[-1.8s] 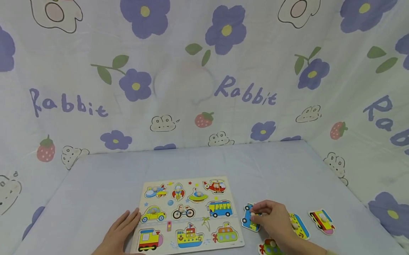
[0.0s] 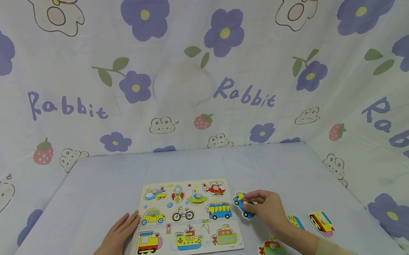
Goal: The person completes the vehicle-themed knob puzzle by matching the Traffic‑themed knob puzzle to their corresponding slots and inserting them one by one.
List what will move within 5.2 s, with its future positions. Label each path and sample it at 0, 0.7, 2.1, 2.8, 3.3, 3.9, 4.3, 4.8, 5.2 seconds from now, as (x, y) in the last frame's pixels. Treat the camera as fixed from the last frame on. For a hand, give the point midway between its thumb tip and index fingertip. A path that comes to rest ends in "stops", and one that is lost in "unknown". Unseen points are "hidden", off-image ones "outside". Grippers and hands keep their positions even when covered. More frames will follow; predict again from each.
blue bus puzzle piece: (244, 205) (237, 204) (219, 212) stops
right hand: (243, 195) (236, 194) (219, 201) (219, 201) (218, 201) (217, 201) (217, 201) stops

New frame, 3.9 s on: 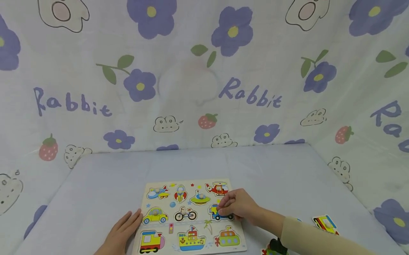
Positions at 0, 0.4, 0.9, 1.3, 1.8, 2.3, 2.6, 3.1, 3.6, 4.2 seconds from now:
red and yellow train puzzle piece: (326, 226) (326, 226) (326, 226) (326, 226) (326, 226) (326, 226) (325, 227) (326, 227) (325, 227) (313, 213)
right hand: (220, 201) (220, 201) (221, 202) (223, 199) (280, 185) (315, 207) (317, 213) (317, 214) (317, 214) (305, 198)

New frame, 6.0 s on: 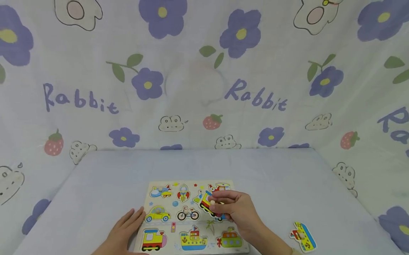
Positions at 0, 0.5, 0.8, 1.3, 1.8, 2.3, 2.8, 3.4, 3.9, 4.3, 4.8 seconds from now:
red and yellow train puzzle piece: (210, 205) (181, 216) (168, 224) (155, 239) stops
right hand: (213, 193) (186, 204) (175, 211) (164, 224) (163, 226) stops

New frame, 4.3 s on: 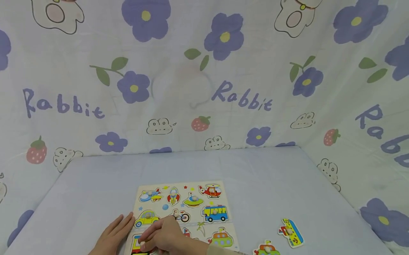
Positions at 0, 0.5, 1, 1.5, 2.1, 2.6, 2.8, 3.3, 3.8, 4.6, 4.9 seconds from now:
right hand: (150, 232) (150, 231) (150, 231) (150, 232) (150, 232) (149, 232) (149, 232) (198, 200) (266, 202) (283, 216) (282, 217)

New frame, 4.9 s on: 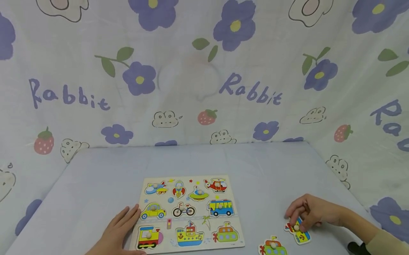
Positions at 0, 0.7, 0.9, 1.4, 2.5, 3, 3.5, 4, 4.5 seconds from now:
yellow and blue ship puzzle piece: (298, 231) (299, 230) (298, 229) (295, 225) (254, 194) (232, 199) (213, 211) (200, 220) (193, 228)
right hand: (289, 214) (289, 216) (289, 215) (288, 209) (251, 181) (231, 186) (213, 196) (202, 204) (196, 212)

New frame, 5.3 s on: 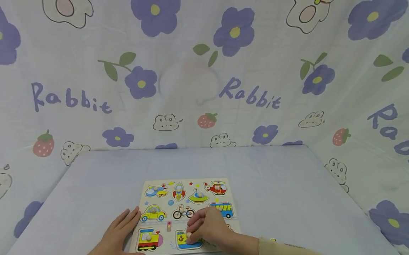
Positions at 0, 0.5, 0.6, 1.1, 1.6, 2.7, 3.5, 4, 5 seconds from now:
right hand: (192, 222) (192, 223) (192, 223) (192, 223) (192, 223) (192, 224) (263, 216) (269, 231) (269, 234)

